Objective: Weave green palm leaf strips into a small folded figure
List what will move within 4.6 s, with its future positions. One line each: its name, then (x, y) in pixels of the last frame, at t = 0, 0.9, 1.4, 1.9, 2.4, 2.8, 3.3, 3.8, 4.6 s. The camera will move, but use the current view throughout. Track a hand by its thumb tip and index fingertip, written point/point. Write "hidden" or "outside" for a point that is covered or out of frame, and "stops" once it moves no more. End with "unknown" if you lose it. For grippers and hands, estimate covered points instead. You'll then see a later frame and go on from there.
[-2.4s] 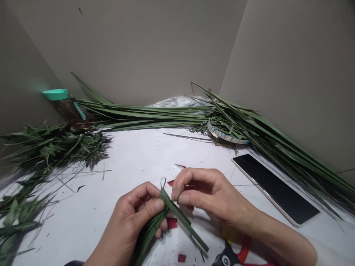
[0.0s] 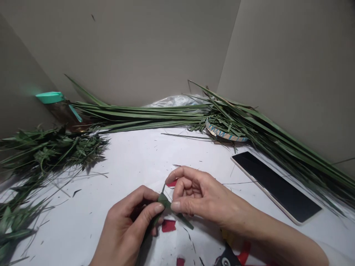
folded green palm leaf figure: (163, 208) (176, 224) (173, 223) (172, 220) (165, 215) (142, 207) (135, 204) (132, 206) (168, 221)
left hand: (165, 200)/(164, 214) (176, 213)/(175, 230) (178, 217)/(179, 225) (178, 212)/(176, 201) (171, 205)/(169, 197) (151, 183)/(144, 186) (142, 178)/(136, 180) (141, 179)/(135, 180) (152, 196)/(154, 204)
right hand: (166, 208)/(167, 186) (174, 194)/(177, 194) (175, 197)/(171, 200) (171, 199)/(168, 198) (170, 197)/(171, 202) (148, 264)/(147, 257) outside outside (170, 197)/(161, 202)

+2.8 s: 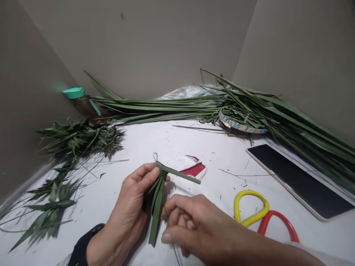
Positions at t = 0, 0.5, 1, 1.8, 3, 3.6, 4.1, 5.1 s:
folded green palm leaf figure: (159, 188) (153, 185) (150, 186) (183, 201) (185, 207) (183, 207) (189, 213) (191, 216)
left hand: (166, 168)/(159, 170) (158, 164)/(153, 165) (157, 164)/(152, 165) (168, 179)/(170, 186) (164, 180)/(161, 169) (170, 181)/(172, 191) (170, 183)/(171, 197) (176, 186)/(178, 197)
right hand: (166, 234)/(165, 229) (180, 243)/(181, 247) (176, 255)/(181, 253) (184, 181)/(176, 185) (182, 192)/(179, 192) (178, 191)/(177, 194) (177, 199)/(178, 201) (177, 186)/(175, 180)

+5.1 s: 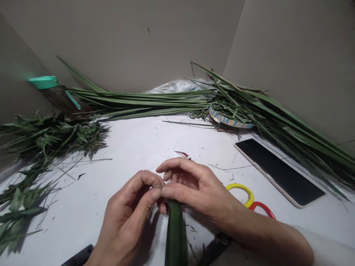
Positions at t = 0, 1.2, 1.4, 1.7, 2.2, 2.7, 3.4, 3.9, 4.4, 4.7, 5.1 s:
folded green palm leaf figure: (175, 217) (154, 212) (147, 210) (157, 217) (157, 205) (159, 206) (161, 202) (163, 197) (166, 197) stops
thin palm leaf rib: hidden (171, 248) (165, 249) (174, 253) (176, 239) (177, 237) (175, 238) (176, 236) stops
left hand: (161, 186)/(163, 197) (150, 175)/(149, 189) (148, 172)/(147, 185) (150, 176)/(150, 189) (145, 173)/(151, 173) (161, 187)/(159, 187) (167, 195)/(164, 198) (168, 192)/(168, 200) (172, 194)/(170, 198) (171, 197)/(169, 202) (169, 196)/(168, 201)
right hand: (161, 185)/(159, 179) (169, 186)/(170, 202) (171, 184)/(172, 202) (179, 162)/(175, 166) (163, 194)/(167, 201) (170, 200)/(168, 200) (174, 190)/(170, 196) (173, 188)/(168, 195) (178, 189)/(177, 199) (178, 191)/(178, 198) (178, 192)/(178, 195)

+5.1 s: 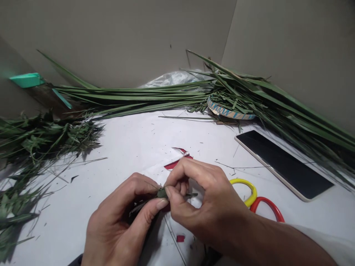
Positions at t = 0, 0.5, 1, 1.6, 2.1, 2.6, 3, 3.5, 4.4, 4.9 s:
folded green palm leaf figure: (160, 197) (161, 191) (168, 194) (167, 194) (167, 187) (168, 191) (169, 192) (168, 191) stops
thin palm leaf rib: (176, 244) (185, 242) (174, 252) (164, 258) (168, 245) (165, 239) (168, 253) outside (182, 258) (181, 259)
left hand: (164, 197)/(163, 204) (163, 193)/(159, 184) (168, 195)/(167, 193) (170, 193)/(166, 201) (169, 190)/(164, 197) (169, 191)/(164, 202) (168, 187)/(165, 201) (166, 186)/(168, 198) (169, 189)/(172, 205) (169, 188)/(171, 206)
right hand: (175, 193)/(174, 197) (164, 183)/(161, 183) (169, 181)/(166, 189) (173, 184)/(171, 188) (174, 180)/(170, 183) (167, 184)/(169, 186) (172, 183)/(168, 187) (171, 179)/(164, 184) (172, 184)/(166, 188) (169, 181)/(164, 183)

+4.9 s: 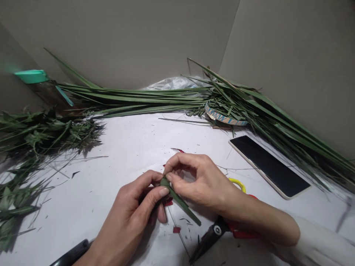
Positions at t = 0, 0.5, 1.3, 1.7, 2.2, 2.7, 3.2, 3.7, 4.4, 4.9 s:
folded green palm leaf figure: (165, 186) (163, 187) (119, 171) (113, 170) (130, 174) (148, 180) (161, 188) (163, 190) (165, 192) (168, 193)
thin palm leaf rib: (180, 236) (180, 240) (152, 252) hidden (172, 207) (282, 161) (284, 140) stops
left hand: (168, 183)/(170, 199) (164, 180)/(166, 192) (122, 145)/(116, 148) (116, 143)/(112, 147) unknown
right hand: (169, 177)/(164, 179) (172, 162)/(169, 159) (156, 219)/(150, 218) outside/(123, 264) (171, 215)/(172, 214) (220, 159)/(217, 167) (185, 176)/(171, 176) (187, 184)/(172, 194) (188, 196)/(174, 201) (183, 188)/(175, 194)

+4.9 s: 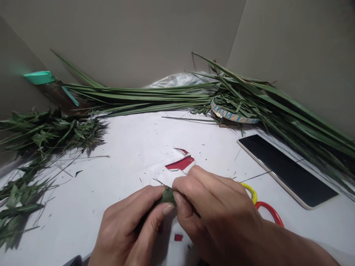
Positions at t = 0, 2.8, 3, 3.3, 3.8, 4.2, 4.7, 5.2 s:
right hand: (185, 193)/(176, 200) (185, 188)/(178, 198) (191, 193)/(180, 209) (189, 198)/(177, 211) (186, 185)/(178, 196) (185, 190)/(172, 190) (191, 193)/(179, 190) (181, 190)/(173, 203)

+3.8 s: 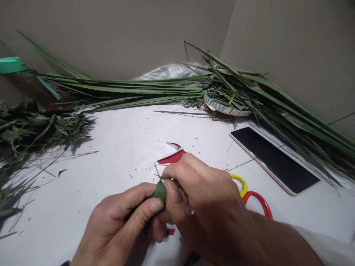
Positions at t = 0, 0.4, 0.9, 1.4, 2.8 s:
folded green palm leaf figure: (160, 195) (158, 195) (153, 193) (158, 197) (157, 199)
left hand: (163, 199)/(168, 222) (160, 195)/(163, 224) (155, 193)/(158, 223) (159, 199)/(160, 226) (156, 196)/(165, 216)
right hand: (175, 180)/(167, 192) (175, 184)/(161, 186) (181, 188)/(167, 185) (169, 185)/(161, 199) (178, 176)/(175, 182)

